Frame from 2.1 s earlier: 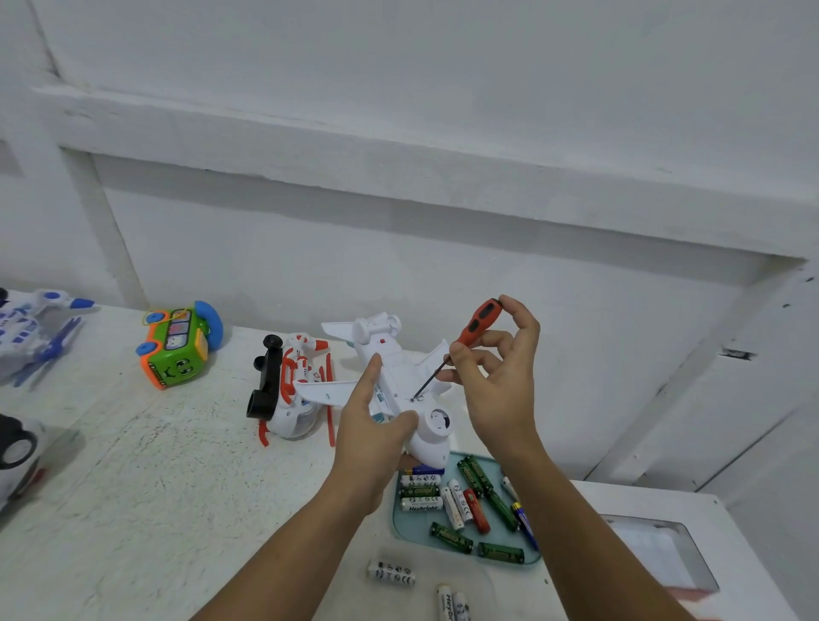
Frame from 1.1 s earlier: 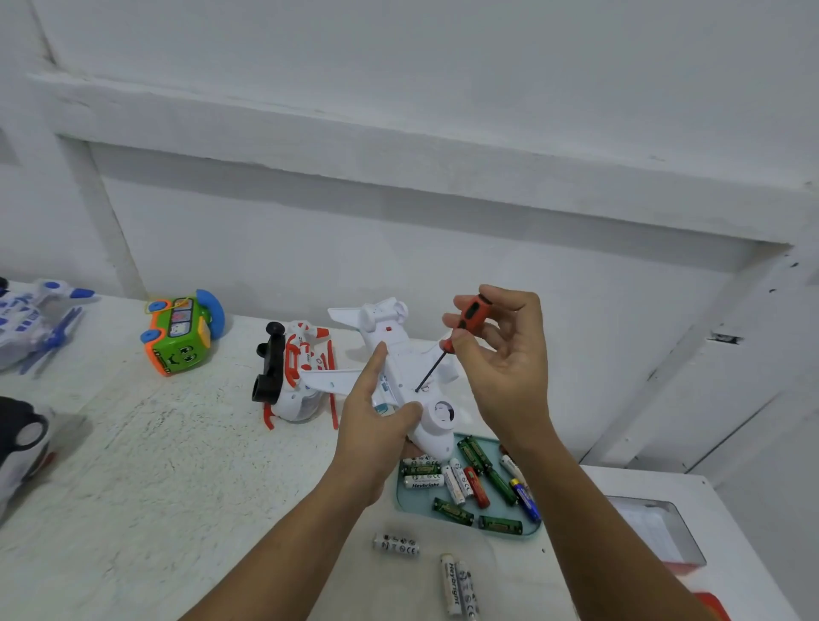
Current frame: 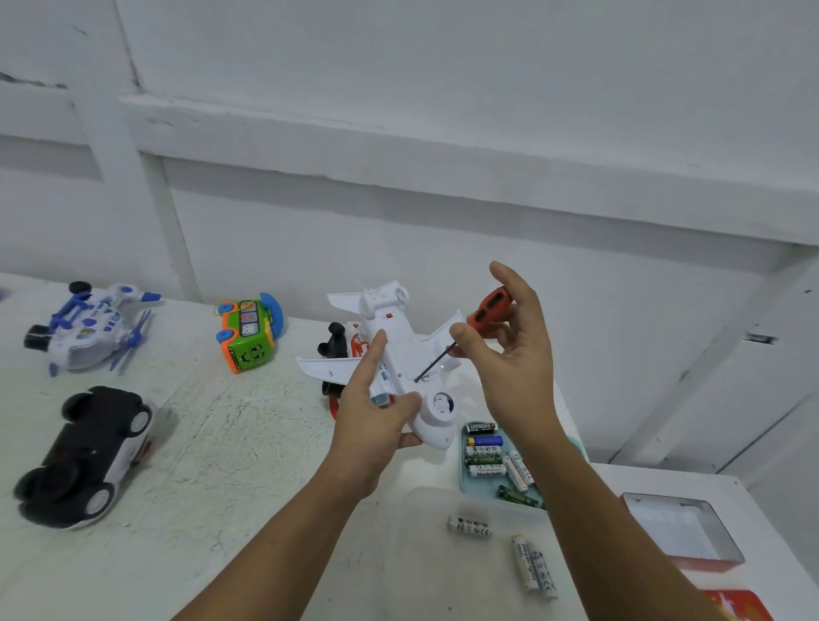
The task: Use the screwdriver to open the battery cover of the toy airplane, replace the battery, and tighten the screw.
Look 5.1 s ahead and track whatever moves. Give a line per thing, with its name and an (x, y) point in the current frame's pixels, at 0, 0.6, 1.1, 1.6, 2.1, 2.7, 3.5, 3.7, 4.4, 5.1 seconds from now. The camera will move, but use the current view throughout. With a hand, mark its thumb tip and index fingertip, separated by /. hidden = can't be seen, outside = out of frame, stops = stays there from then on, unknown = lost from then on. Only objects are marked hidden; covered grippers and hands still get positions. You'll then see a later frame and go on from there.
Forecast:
white and blue toy airplane: (403, 360) (385, 343) (365, 324) (377, 332) (392, 328) (464, 306) (530, 299) (534, 304) (528, 331) (518, 363)
red-handled screwdriver: (470, 329) (461, 326) (432, 418) (419, 447) (415, 452) stops
left hand: (421, 394)/(388, 326) (397, 380)/(368, 314) (379, 355)/(343, 291) (383, 364)/(355, 300) (394, 340)/(366, 291) (466, 321)/(443, 270) (535, 317)/(563, 275) (537, 319)/(552, 273) (522, 354)/(507, 315) (512, 389)/(498, 360)
right hand: (455, 324)/(488, 265) (456, 321)/(495, 282) (419, 418)/(439, 381) (402, 450)/(423, 421) (436, 357)/(425, 356) (489, 340)/(467, 330) (531, 343)/(521, 318) (536, 340)/(529, 318) (541, 362)/(543, 333) (524, 388)/(528, 367)

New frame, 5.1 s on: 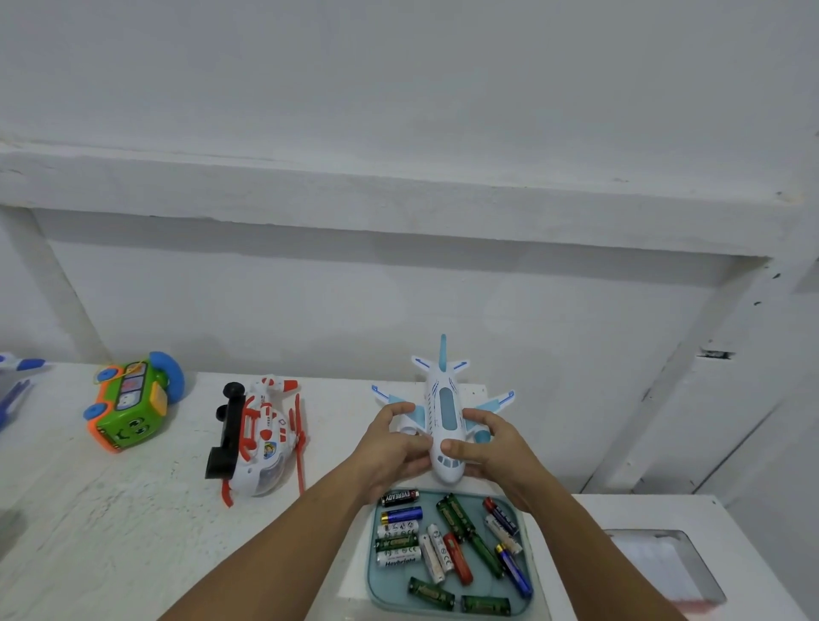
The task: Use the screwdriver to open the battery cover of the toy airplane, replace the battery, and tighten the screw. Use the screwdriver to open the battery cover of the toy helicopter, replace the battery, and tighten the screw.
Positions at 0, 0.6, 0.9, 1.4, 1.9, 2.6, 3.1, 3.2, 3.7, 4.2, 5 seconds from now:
white and blue toy airplane: (444, 412) (436, 414) (426, 410) (413, 437) stops
red-handled screwdriver: (319, 537) (319, 537) (319, 537) (319, 537) (319, 537) (319, 537) (319, 537) (319, 537) (309, 553) (252, 403) (169, 438)
white and red toy helicopter: (258, 437) (258, 437) (258, 437) (272, 431) (269, 432) (294, 419) (279, 461) (272, 467) (225, 495) (211, 513) (214, 523)
left hand: (433, 448)/(420, 412) (430, 441)/(413, 410) (386, 425)/(379, 393) (244, 424)/(229, 419) (209, 441)/(219, 431) (255, 451)/(246, 398) (250, 491)/(236, 435) (245, 500)/(229, 442) (182, 538)/(164, 471) (129, 578)/(106, 496) (126, 588)/(100, 508)
right hand: (439, 450)/(456, 415) (435, 446)/(454, 403) (431, 442)/(430, 395) (314, 451)/(316, 420) (219, 434)/(258, 407) (275, 446)/(289, 394) (289, 457)/(277, 440) (304, 441)/(283, 447) (305, 535)/(315, 497) (237, 399)/(289, 339) (157, 434)/(170, 375)

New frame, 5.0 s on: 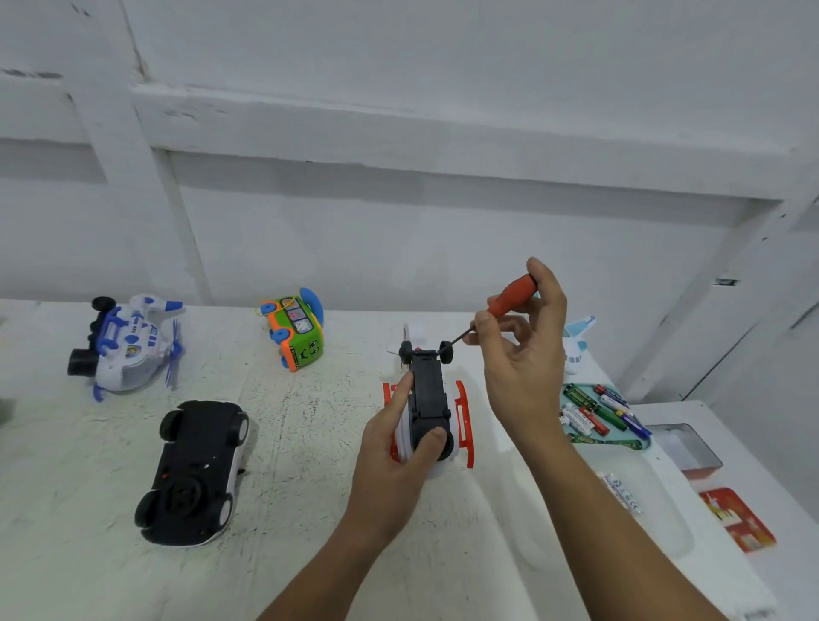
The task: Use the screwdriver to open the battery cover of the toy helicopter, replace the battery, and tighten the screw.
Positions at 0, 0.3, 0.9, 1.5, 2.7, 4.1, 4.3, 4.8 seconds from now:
red-handled screwdriver: (494, 310) (481, 321) (475, 322) (483, 327) (532, 315) (556, 321) (563, 328) (594, 340)
white and red toy helicopter: (429, 403) (426, 407) (425, 409) (425, 417) (465, 407) (495, 419) (495, 417) (518, 422)
left hand: (440, 424)/(415, 372) (439, 430)/(412, 377) (437, 436)/(409, 382) (434, 432)/(414, 381) (467, 418)/(446, 366) (483, 417)/(475, 374) (475, 418)/(480, 378) (498, 421)/(503, 379)
right hand: (484, 308)/(527, 258) (466, 315)/(491, 282) (488, 315)/(490, 266) (478, 320)/(498, 267) (502, 315)/(571, 246) (533, 324)/(581, 263) (547, 335)/(575, 270) (557, 342)/(630, 284)

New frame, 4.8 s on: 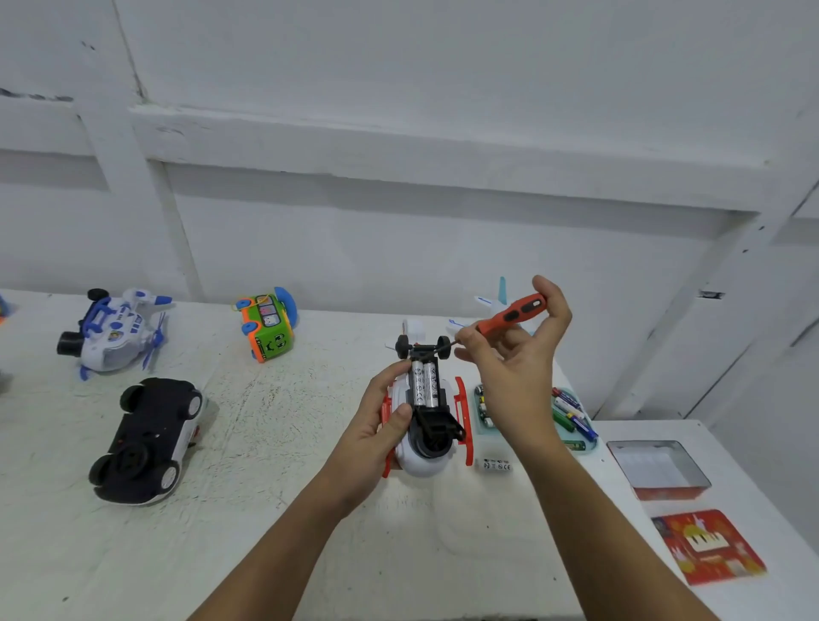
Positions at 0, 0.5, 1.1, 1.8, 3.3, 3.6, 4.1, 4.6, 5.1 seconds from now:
red-handled screwdriver: (490, 327) (537, 333) (647, 407) (628, 459) (646, 471) (634, 473) (661, 491) (634, 374) (604, 352)
white and red toy helicopter: (426, 403) (457, 393) (506, 410) (498, 411) (504, 413) (502, 412) (505, 414) (500, 413) (495, 404)
white AA battery: (431, 383) (463, 377) (499, 453) (538, 537) stops
white AA battery: (418, 384) (418, 384) (418, 384) (418, 384) (515, 407) (505, 405) (534, 423) (492, 468) (451, 513)
left hand: (408, 402)/(416, 364) (443, 394)/(448, 353) (496, 424)/(505, 376) (487, 421)/(484, 375) (493, 424)/(491, 381) (492, 425)/(490, 381) (503, 432)/(508, 390) (486, 423)/(487, 381) (477, 408)/(480, 364)
right hand: (463, 330)/(524, 275) (511, 327)/(574, 283) (611, 393)/(676, 353) (604, 439)/(664, 438) (614, 454)/(687, 460) (608, 454)/(674, 463) (643, 475)/(718, 474) (583, 352)/(634, 322) (543, 337)/(580, 302)

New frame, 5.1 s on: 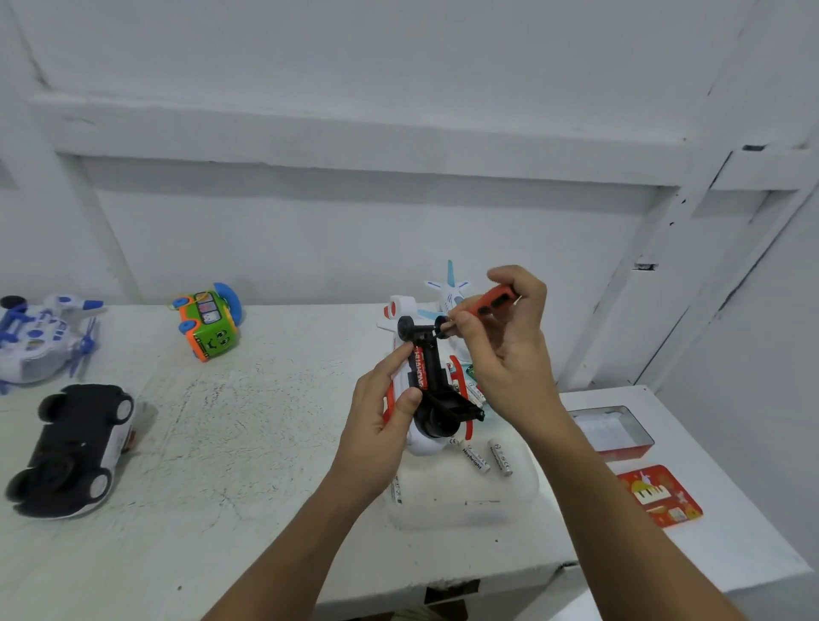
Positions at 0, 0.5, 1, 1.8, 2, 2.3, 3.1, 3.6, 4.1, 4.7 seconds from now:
red-handled screwdriver: (473, 311) (509, 306) (481, 340) (491, 330) (467, 317) (416, 312) (375, 372) stops
white and red toy helicopter: (427, 380) (430, 377) (439, 384) (414, 375) (393, 359) (347, 346) (315, 352) (332, 355) (344, 360) (349, 358)
red AA battery: (420, 368) (441, 381) (454, 401) (418, 480) stops
blue AA battery: hidden hidden hidden hidden (443, 378) (443, 378) (443, 378) (443, 378) (441, 381) (354, 328)
left hand: (411, 385)/(411, 343) (418, 386)/(417, 344) (435, 399)/(438, 360) (403, 377)/(400, 340) (380, 364)/(375, 327) (335, 355)/(328, 317) (306, 363)/(308, 329) (324, 369)/(322, 333) (336, 374)/(329, 337) (341, 369)/(334, 330)
right hand: (463, 310)/(487, 272) (502, 305)/(514, 250) (463, 340)/(482, 297) (478, 328)/(499, 299) (459, 315)/(473, 291) (410, 314)/(421, 284) (378, 368)/(382, 337) (457, 371)/(436, 375) (446, 372)/(436, 375) (352, 331)/(351, 316)

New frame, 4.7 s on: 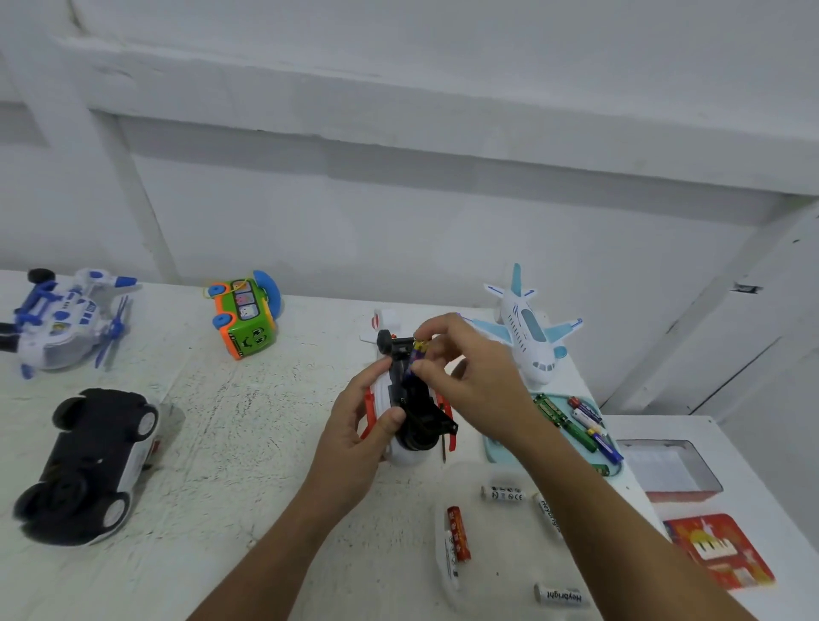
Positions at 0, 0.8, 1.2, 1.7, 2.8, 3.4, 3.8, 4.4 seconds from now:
white and red toy helicopter: (409, 393) (419, 393) (424, 395) (432, 389) (434, 389) (430, 392) (426, 389) (434, 386)
blue AA battery: (417, 355) (421, 369) (421, 376) (426, 377) (426, 376) (426, 376) hidden hidden
white AA battery: hidden hidden hidden hidden (501, 428) (431, 364) (419, 370) (427, 371)
left hand: (400, 407)/(394, 356) (408, 403)/(403, 354) (414, 398)/(411, 353) (416, 398)/(413, 353) (422, 404)/(414, 360) stops
right hand: (417, 361)/(417, 342) (421, 362)/(412, 350) (423, 369)/(420, 362) (428, 376)/(418, 352) (506, 428)/(488, 422) (429, 364)/(443, 351) (423, 372)/(415, 347) (467, 377)/(462, 345)

